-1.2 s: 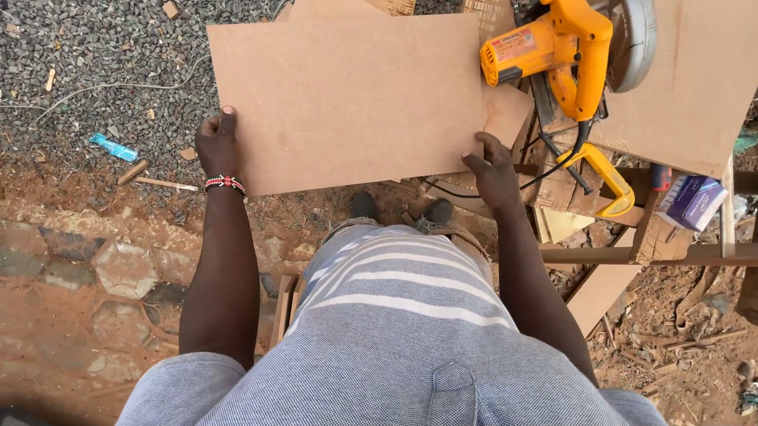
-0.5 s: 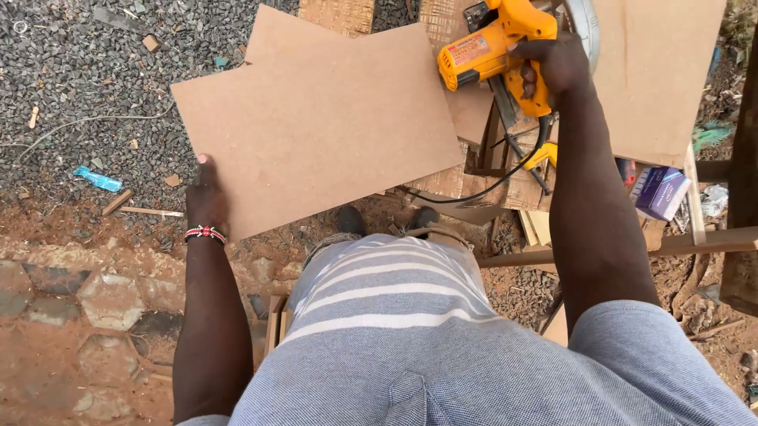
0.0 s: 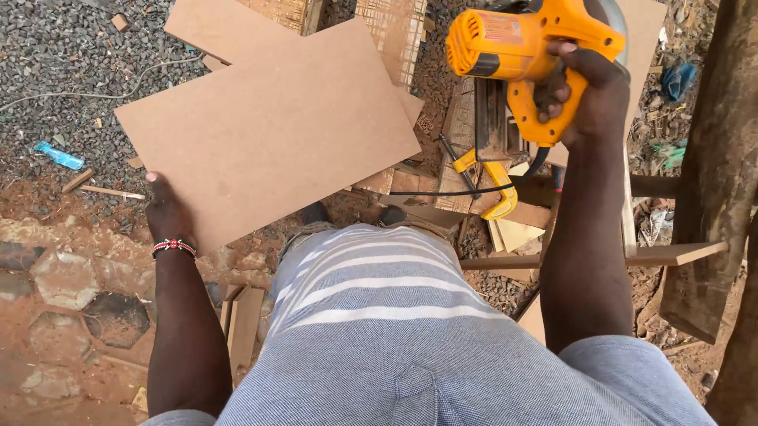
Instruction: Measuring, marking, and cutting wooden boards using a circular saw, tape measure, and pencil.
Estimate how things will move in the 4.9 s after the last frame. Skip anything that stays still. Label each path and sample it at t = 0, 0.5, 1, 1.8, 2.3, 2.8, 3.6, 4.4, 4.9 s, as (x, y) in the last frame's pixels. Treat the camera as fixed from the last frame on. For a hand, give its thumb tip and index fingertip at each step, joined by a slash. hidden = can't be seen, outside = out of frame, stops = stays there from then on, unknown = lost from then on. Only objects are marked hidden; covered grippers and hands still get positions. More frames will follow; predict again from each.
rectangular MDF board: (270, 133) (350, 94) (367, 90) (368, 93) (368, 92) (365, 88) (367, 84) (358, 76) (355, 71)
orange circular saw: (551, 53) (601, 90) (597, 89) (585, 91) stops
left hand: (145, 170)/(181, 195) (245, 126)/(254, 154) (275, 121)/(251, 114) (394, 158)/(381, 111) (376, 170)/(365, 124) (387, 167)/(362, 122) (407, 128)/(343, 81) (375, 115)/(348, 67) (384, 90)/(372, 38)
right hand: (562, 51)/(549, 52) (581, 104)/(594, 113) (580, 121)/(596, 106) (484, 148)/(529, 95) (524, 144)/(609, 60) (458, 150)/(485, 94) (432, 177)/(447, 126) (411, 158)/(430, 111) (399, 148)/(415, 106)

